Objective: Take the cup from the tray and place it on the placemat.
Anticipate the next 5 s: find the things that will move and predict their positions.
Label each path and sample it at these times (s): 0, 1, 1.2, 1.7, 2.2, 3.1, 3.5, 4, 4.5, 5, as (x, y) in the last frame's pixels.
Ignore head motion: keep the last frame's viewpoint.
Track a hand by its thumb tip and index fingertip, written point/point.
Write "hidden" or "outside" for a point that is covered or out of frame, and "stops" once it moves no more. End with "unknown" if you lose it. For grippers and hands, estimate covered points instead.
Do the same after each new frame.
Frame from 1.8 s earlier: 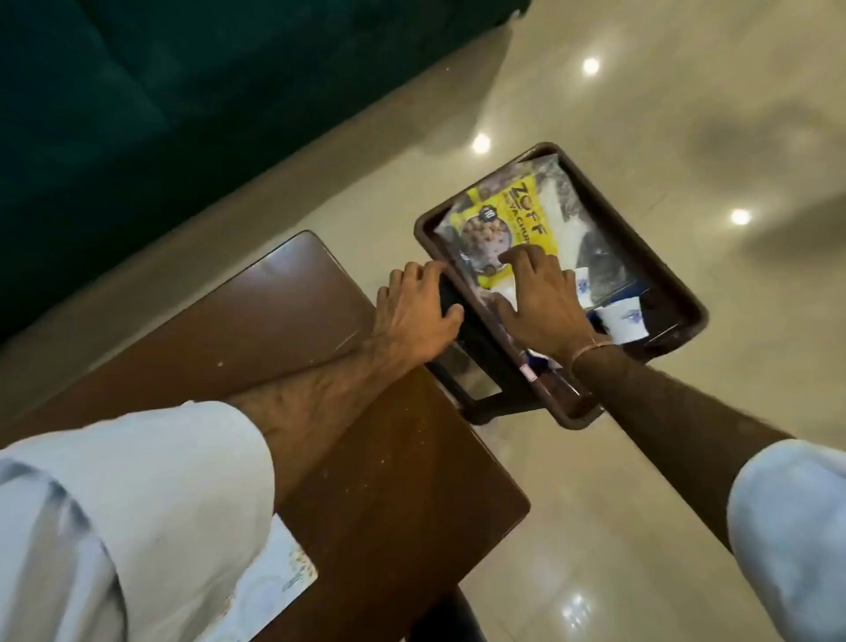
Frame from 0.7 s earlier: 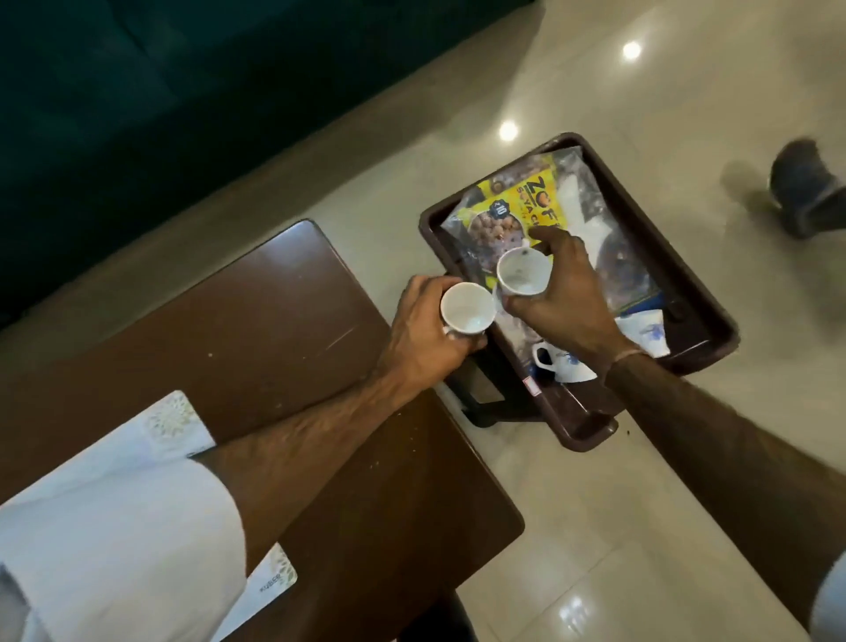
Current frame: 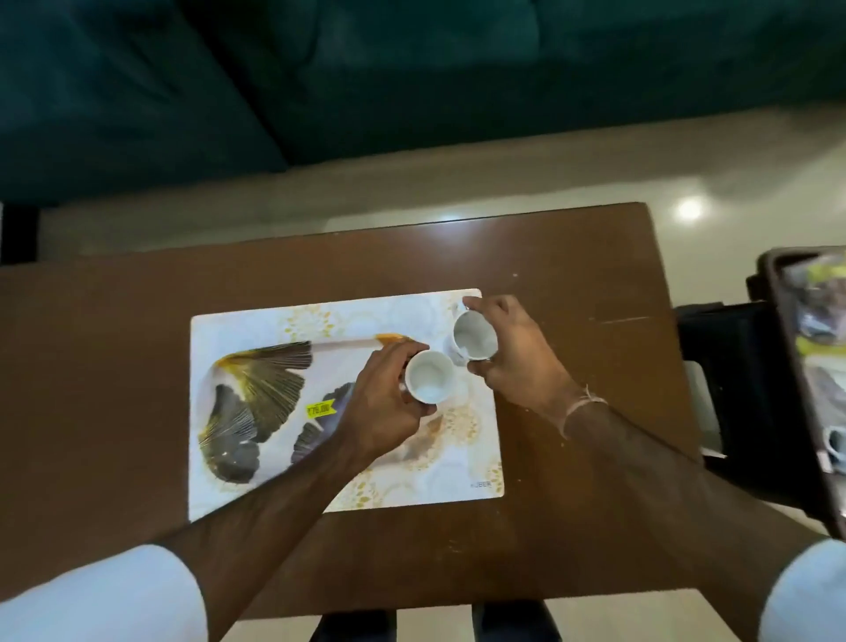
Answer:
white cup with blue flower print: (430, 377) (285, 433) (276, 435) stops
white cup with blue flower print: (473, 336) (278, 388) stops
white cup with blue flower print: (835, 445) hidden hidden hidden hidden outside (583, 394) (369, 435) (338, 433) (333, 426)
white cup with blue flower print: outside outside outside outside outside outside (683, 390) (388, 378) (331, 381) (318, 379)
left hand: (438, 407)/(429, 354) (292, 464)/(255, 408) (278, 467)/(240, 406) (357, 376)/(357, 339) (753, 404)/(742, 377) outside (602, 435)/(593, 364) (404, 442)/(352, 426) (364, 430)/(337, 440) (330, 436)/(327, 448)
right hand: (472, 368)/(468, 302) (297, 404)/(257, 371) (296, 416)/(253, 358) (396, 348)/(397, 305) (790, 361)/(806, 335) outside (645, 410)/(692, 363) (365, 407)/(388, 353) (324, 386)/(342, 358) (330, 362)/(352, 367)

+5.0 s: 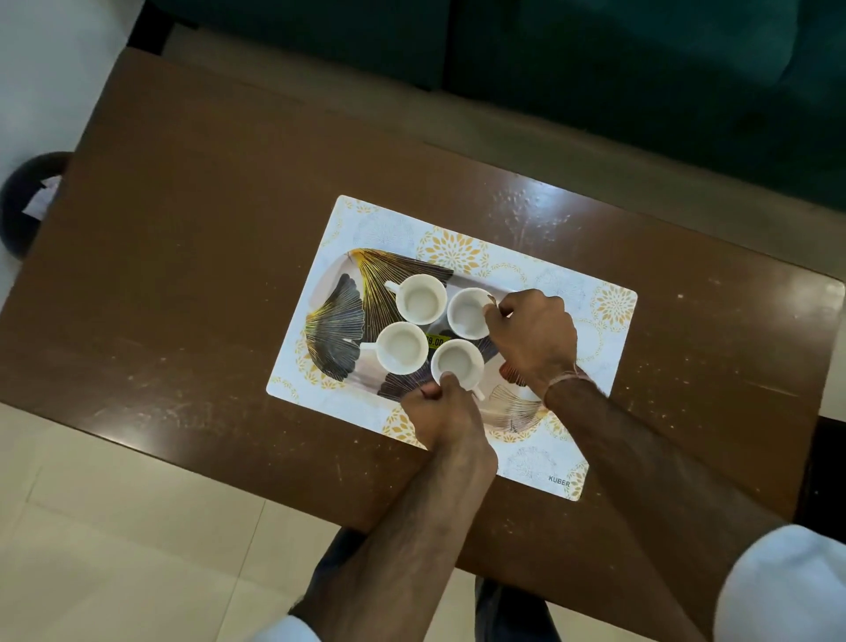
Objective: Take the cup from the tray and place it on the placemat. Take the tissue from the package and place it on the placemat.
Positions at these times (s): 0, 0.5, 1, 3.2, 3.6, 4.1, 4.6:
left hand: (448, 372)/(442, 383) (455, 385)/(434, 390) (642, 372)/(631, 354) outside outside outside outside
right hand: (487, 302)/(498, 316) (513, 284)/(518, 318) (683, 347)/(673, 341) outside outside outside outside

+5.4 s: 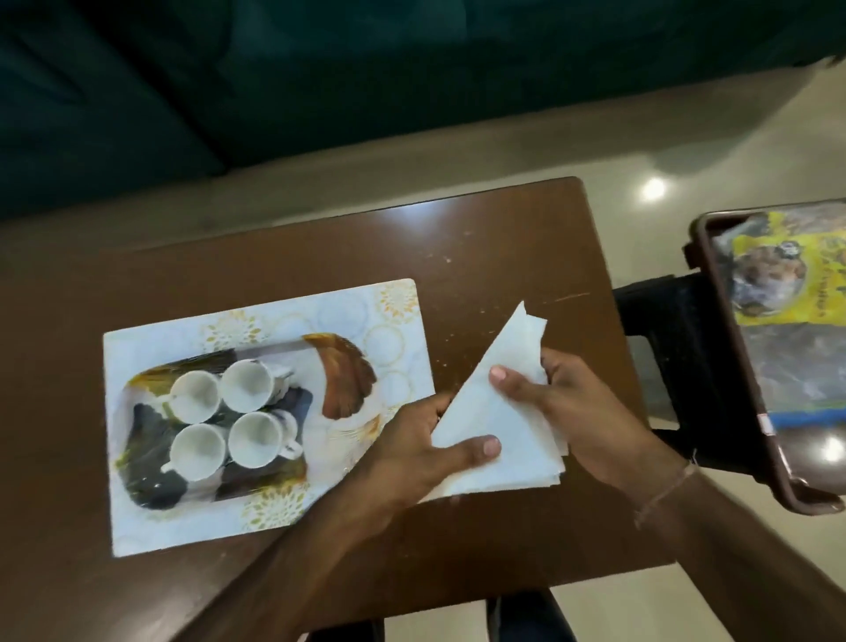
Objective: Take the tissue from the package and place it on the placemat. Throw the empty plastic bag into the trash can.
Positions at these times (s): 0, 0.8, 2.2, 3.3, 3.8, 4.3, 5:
folded white tissues: (502, 421) (325, 449) (340, 433) hidden hidden hidden hidden
clear zip bag with blue seal: (796, 324) (796, 324) (796, 324) (844, 293) (770, 325) (689, 261) (701, 248)
yellow Zoff soya chunks packet: (787, 278) (787, 278) (787, 278) (787, 278) (805, 315) (825, 357) (817, 401)
yellow Zoff soya chunks packet: (809, 228) (809, 228) (809, 228) (809, 228) (794, 264) (781, 297) (818, 351)
left hand: (502, 438)/(484, 410) (288, 475)/(273, 471) (517, 379)/(512, 341) outside (791, 216)/(784, 215) (706, 185)/(695, 186) (752, 226)/(769, 221)
right hand: (494, 370)/(488, 363) (351, 418)/(340, 343) (570, 367)/(553, 334) outside unknown

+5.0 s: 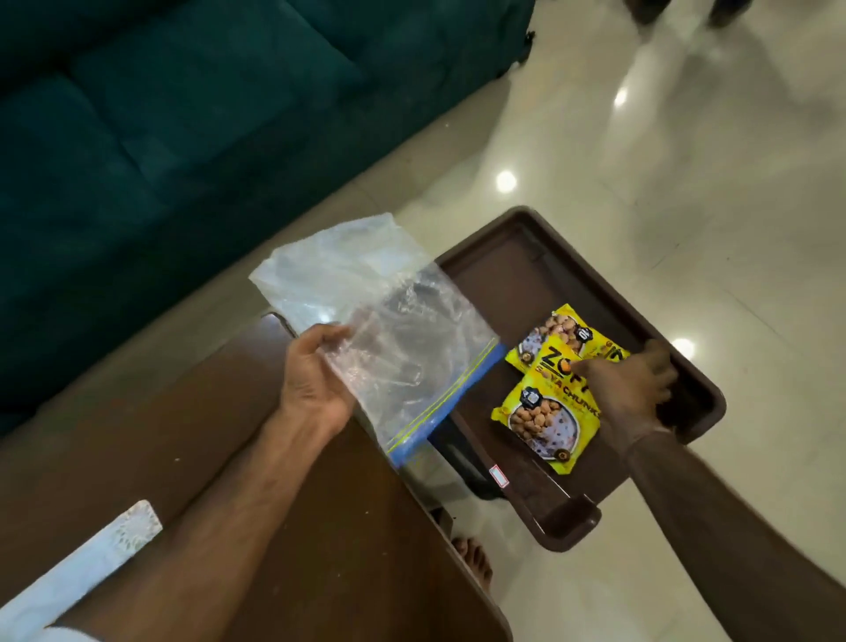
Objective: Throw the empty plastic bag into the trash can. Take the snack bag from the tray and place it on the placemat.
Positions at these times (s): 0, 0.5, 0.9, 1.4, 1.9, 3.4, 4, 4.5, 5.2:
clear zip bag with blue seal: (383, 331) outside hidden hidden hidden outside outside outside outside
yellow Zoff soya chunks packet: (555, 408) (503, 489) stops
left hand: (351, 333)/(354, 328) outside unknown
right hand: (566, 368)/(637, 351) outside unknown

